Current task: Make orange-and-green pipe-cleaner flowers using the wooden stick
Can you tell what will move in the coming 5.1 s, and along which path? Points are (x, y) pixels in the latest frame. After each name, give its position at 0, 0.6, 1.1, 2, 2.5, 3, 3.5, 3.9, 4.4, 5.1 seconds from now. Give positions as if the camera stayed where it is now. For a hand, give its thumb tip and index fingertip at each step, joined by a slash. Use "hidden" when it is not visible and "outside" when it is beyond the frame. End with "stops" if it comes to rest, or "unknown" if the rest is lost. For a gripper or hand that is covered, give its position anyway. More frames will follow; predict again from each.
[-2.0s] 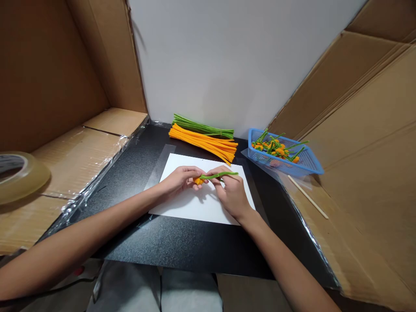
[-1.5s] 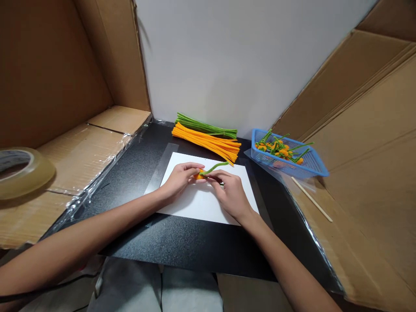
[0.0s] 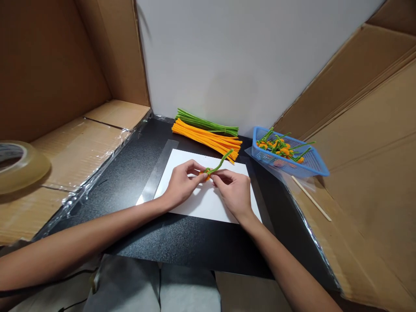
orange pipe-cleaner flower with green stem: (213, 171) (204, 167) (203, 163) (212, 176) (217, 172) (217, 174) (217, 172) (213, 181) (212, 184) (214, 178)
left hand: (210, 173)/(206, 170) (210, 175)/(208, 172) (207, 170)/(204, 165) (208, 177)/(209, 174) (205, 176)/(207, 175) (205, 174)/(203, 174) (204, 173)/(204, 174) (205, 171)/(202, 174) (213, 172)/(201, 183) (209, 170)/(208, 168)

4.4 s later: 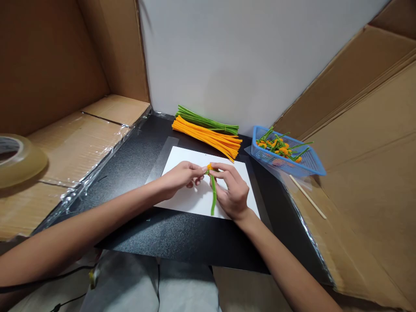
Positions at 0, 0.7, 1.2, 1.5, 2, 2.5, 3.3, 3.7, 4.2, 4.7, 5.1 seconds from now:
orange pipe-cleaner flower with green stem: (213, 181) (214, 176) (216, 174) (216, 178) (216, 172) (208, 166) (206, 165) (214, 166) (217, 168) (209, 175) (214, 170)
left hand: (214, 169)/(201, 181) (210, 168)/(209, 166) (215, 178)/(212, 170) (213, 180)/(212, 173) (213, 178)/(208, 170) (211, 173)/(202, 166) (211, 171)/(207, 167) (211, 171)/(208, 168) (208, 172)/(206, 172) stops
right hand: (213, 177)/(208, 176) (211, 176)/(209, 167) (217, 171)/(214, 169) (217, 175)/(212, 168) (217, 172)/(215, 175) (213, 174)/(205, 168) (214, 173)/(206, 170) (215, 172)/(210, 171) (215, 172)/(212, 170) stops

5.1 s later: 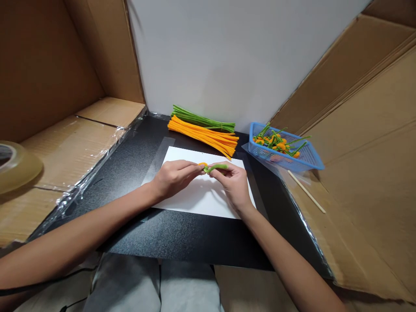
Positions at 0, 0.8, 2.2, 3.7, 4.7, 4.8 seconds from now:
orange pipe-cleaner flower with green stem: (209, 168) (204, 174) (211, 169) (211, 169) (202, 181) (203, 179)
left hand: (203, 173)/(204, 170) (199, 171)/(203, 169) (200, 171)/(205, 168) (201, 169)/(201, 170) (208, 170)/(198, 182) (207, 168)/(199, 180)
right hand: (209, 169)/(209, 168) (206, 172)/(208, 168) (208, 169)/(208, 167) (209, 171)/(204, 171) (209, 181)/(201, 177) (210, 178)/(203, 175)

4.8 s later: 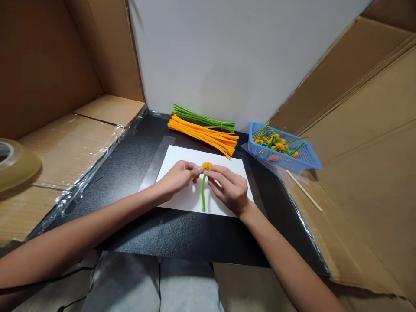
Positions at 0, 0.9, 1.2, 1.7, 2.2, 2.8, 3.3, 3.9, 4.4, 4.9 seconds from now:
orange pipe-cleaner flower with green stem: (204, 178) (208, 168) (206, 166) (209, 173) (210, 173) (208, 177) (209, 171) (210, 169) (206, 169) (211, 166)
left hand: (208, 168)/(199, 179) (205, 173)/(209, 161) (206, 176)/(206, 169) (209, 177)/(211, 173) (209, 175)/(207, 169) (209, 177)/(204, 172) (212, 180)/(209, 170) (206, 168)/(206, 164) (207, 168)/(207, 169) (208, 172)/(207, 166)
right hand: (210, 177)/(204, 174) (214, 173)/(208, 170) (212, 173)/(211, 173) (213, 174)/(211, 174) (210, 173)/(209, 173) (205, 169)/(204, 168) (207, 168)/(208, 168) (211, 169)/(208, 166) (210, 176)/(207, 173) (213, 173)/(208, 173)

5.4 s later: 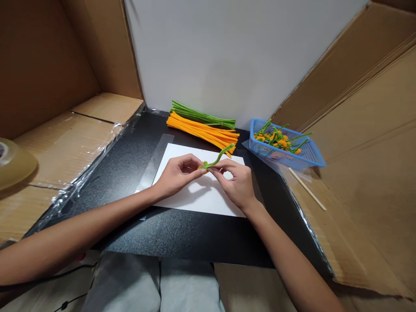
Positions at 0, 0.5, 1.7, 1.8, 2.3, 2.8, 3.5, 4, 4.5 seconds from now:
orange pipe-cleaner flower with green stem: (212, 164) (211, 166) (202, 175) (202, 177) (204, 181) (206, 165) (207, 168) (201, 163) (205, 174)
left hand: (207, 170)/(203, 169) (205, 168)/(200, 169) (201, 173)/(204, 172) (200, 173)/(205, 174) (203, 176)/(207, 177) (203, 165)/(198, 161) (208, 173)/(208, 166) (205, 167)/(204, 162) (205, 167)/(205, 161)
right hand: (211, 169)/(207, 169) (209, 168)/(206, 168) (209, 168)/(207, 171) (208, 168)/(206, 171) (204, 174)/(209, 180) (203, 169)/(206, 162) (207, 165)/(211, 163) (205, 171)/(204, 171) (210, 169)/(207, 171)

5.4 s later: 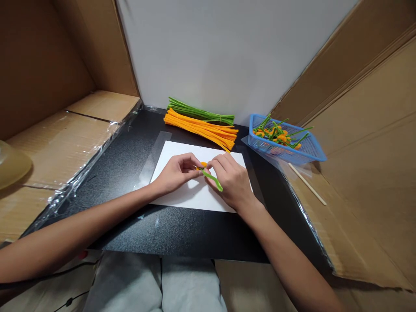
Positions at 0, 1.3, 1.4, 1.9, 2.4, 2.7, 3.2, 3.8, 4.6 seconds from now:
orange pipe-cleaner flower with green stem: (207, 174) (206, 170) (205, 174) (203, 170) (210, 162) (210, 163) (202, 159) (208, 166) (200, 161)
left hand: (207, 173)/(201, 170) (202, 169)/(197, 169) (203, 171)/(198, 171) (202, 166)/(193, 167) (202, 168)/(198, 165) (200, 167)/(199, 162) (200, 165)/(203, 161) (197, 166)/(202, 163) (200, 168)/(197, 167)
right hand: (207, 168)/(207, 172) (204, 163)/(204, 167) (204, 164)/(203, 168) (200, 165)/(199, 164) (206, 162)/(203, 161) (202, 164)/(202, 160) (201, 165)/(210, 155) (205, 163)/(203, 167) (203, 168)/(203, 172)

